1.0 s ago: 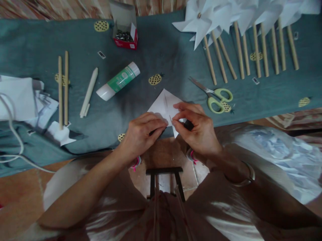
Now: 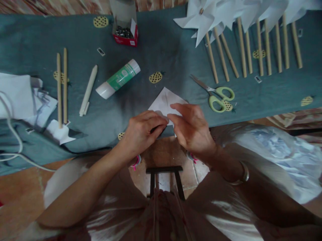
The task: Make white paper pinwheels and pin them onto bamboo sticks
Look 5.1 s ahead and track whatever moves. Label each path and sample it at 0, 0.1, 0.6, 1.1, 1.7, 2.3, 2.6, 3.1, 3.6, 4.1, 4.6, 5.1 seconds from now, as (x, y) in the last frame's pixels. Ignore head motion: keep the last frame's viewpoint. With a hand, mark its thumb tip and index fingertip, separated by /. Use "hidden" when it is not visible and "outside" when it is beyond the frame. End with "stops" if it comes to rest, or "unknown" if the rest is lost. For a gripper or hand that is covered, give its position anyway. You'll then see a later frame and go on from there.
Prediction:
white slit paper square: (167, 107) (166, 107) (168, 103) (170, 109) (164, 108) (164, 107) (165, 106) (165, 106) (164, 107) (162, 106) (160, 103) (163, 106)
left hand: (165, 125)/(169, 127) (165, 125)/(168, 127) (165, 126)/(169, 125) (164, 126)/(168, 124) (156, 119)/(159, 117) (158, 115)/(158, 118) (158, 115)/(156, 119) (158, 116)/(154, 119) (158, 116)/(154, 120) (158, 116)/(154, 120) (160, 118)/(163, 117) (159, 119)/(162, 117)
right hand: (175, 124)/(165, 119) (174, 125)/(164, 119) (171, 124)/(159, 117) (187, 115)/(176, 100) (182, 116)/(172, 106) (176, 122)/(168, 118) (176, 122)/(168, 119) (175, 122)/(166, 117) (172, 122)/(163, 117) (171, 119)/(158, 113) (170, 118)/(158, 115) (175, 116)/(163, 108)

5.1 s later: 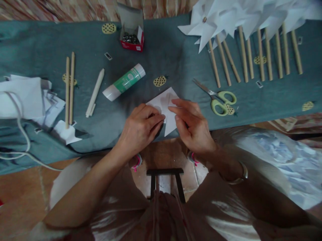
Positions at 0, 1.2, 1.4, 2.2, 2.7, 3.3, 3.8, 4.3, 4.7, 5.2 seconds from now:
left hand: (163, 121)/(165, 119) (171, 132)/(172, 123) (167, 130)/(171, 127) (161, 132)/(164, 127) (165, 132)/(171, 127) stops
right hand: (179, 119)/(167, 111) (184, 120)/(175, 113) (182, 130)/(175, 115) (176, 128)/(173, 129) (172, 118)/(169, 122) (170, 117)/(169, 121) (171, 117)/(170, 120) (171, 117)/(168, 120) (170, 116)/(167, 120) (171, 124)/(162, 121)

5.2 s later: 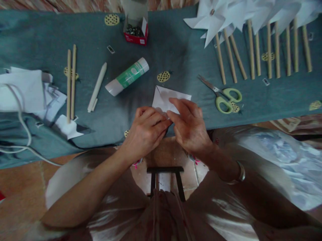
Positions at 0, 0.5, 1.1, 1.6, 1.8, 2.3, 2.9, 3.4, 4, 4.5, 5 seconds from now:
white slit paper square: (167, 104) (167, 100) (171, 104) (169, 105) (170, 106) (171, 106) (172, 106) (169, 107) (168, 108) (167, 118) (167, 118)
green and white glue stick: (127, 76) (127, 76) (127, 76) (127, 76) (127, 76) (127, 76) (127, 76) (127, 76) (127, 78) (176, 92) (212, 83)
white glue stick cap: (113, 88) (113, 88) (113, 88) (113, 88) (113, 88) (113, 88) (113, 88) (113, 88) (113, 90) (144, 105) (131, 100)
left hand: (168, 126)/(172, 125) (169, 124)/(170, 124) (164, 119)/(169, 118) (157, 113)/(163, 113) (158, 115)/(166, 114) (169, 125)/(171, 116) (171, 125)/(171, 114) (113, 86)/(101, 69) (121, 90)/(120, 83) (163, 102)/(161, 98) (142, 103)/(139, 93)
right hand: (174, 121)/(164, 117) (174, 119)/(163, 115) (191, 106)/(184, 93) (189, 111)/(183, 105) (189, 112)/(184, 109) (188, 113)/(183, 111) (189, 112)/(183, 110) (189, 104)/(183, 102) (182, 96)/(174, 95) (166, 99)/(163, 97) (207, 79)/(202, 91)

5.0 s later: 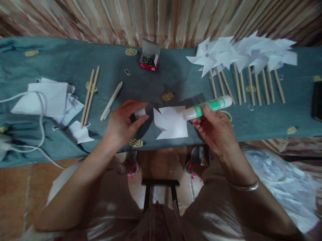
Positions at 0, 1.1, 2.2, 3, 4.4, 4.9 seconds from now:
green and white glue stick: (207, 108) (191, 110) (186, 107) (178, 111) (206, 103) (197, 103)
left hand: (150, 117)/(148, 108) (176, 146)/(171, 134) (173, 147)/(170, 135) (174, 146)/(170, 136) (159, 128)/(159, 115) (149, 118)/(147, 108)
right hand: (203, 106)/(199, 113) (174, 119)/(180, 119) (170, 118)/(178, 118) (167, 123)/(173, 121) (203, 101)/(201, 107) (198, 101)/(191, 107)

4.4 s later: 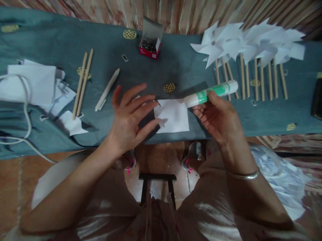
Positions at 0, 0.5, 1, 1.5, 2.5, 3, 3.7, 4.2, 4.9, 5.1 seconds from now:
green and white glue stick: (211, 94) (201, 94) (189, 98) (188, 98) (161, 95) (142, 92) (139, 94) stops
white glue stick cap: hidden (145, 101) (160, 109) (161, 108) (142, 109) (134, 106) (125, 103) stops
left hand: (159, 121)/(160, 107) (148, 110)/(147, 98) (164, 118)/(162, 105) (165, 119)/(163, 105) (155, 108)/(152, 102) (143, 112)/(144, 98) (172, 135)/(175, 133) (170, 136)/(175, 129) (170, 135)/(178, 133) (171, 135)/(179, 133)
right hand: (209, 91)/(205, 99) (204, 90)/(195, 98) (196, 94)/(192, 102) (193, 95)/(190, 103) (172, 99)/(171, 98) (192, 118)/(187, 117) (178, 137)/(178, 135) (178, 133)/(177, 138) (181, 131)/(179, 137) (181, 132)/(178, 136)

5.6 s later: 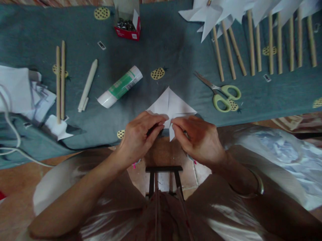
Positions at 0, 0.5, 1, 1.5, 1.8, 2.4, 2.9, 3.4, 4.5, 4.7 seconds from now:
left hand: (162, 126)/(168, 122) (162, 126)/(167, 126) (162, 125)/(170, 123) (162, 124)/(168, 125) (162, 125)/(169, 124) (163, 129)/(167, 126) (161, 127)/(166, 125) (156, 123)/(161, 117) (159, 128)/(160, 126) (158, 129)/(161, 128)
right hand: (174, 127)/(172, 131) (174, 127)/(172, 132) (175, 127)/(172, 131) (175, 128)/(166, 124) (173, 129)/(165, 122) (169, 128)/(164, 124) (191, 113)/(183, 101) (186, 121)/(178, 112) (188, 131)/(173, 121) (181, 129)/(175, 128)

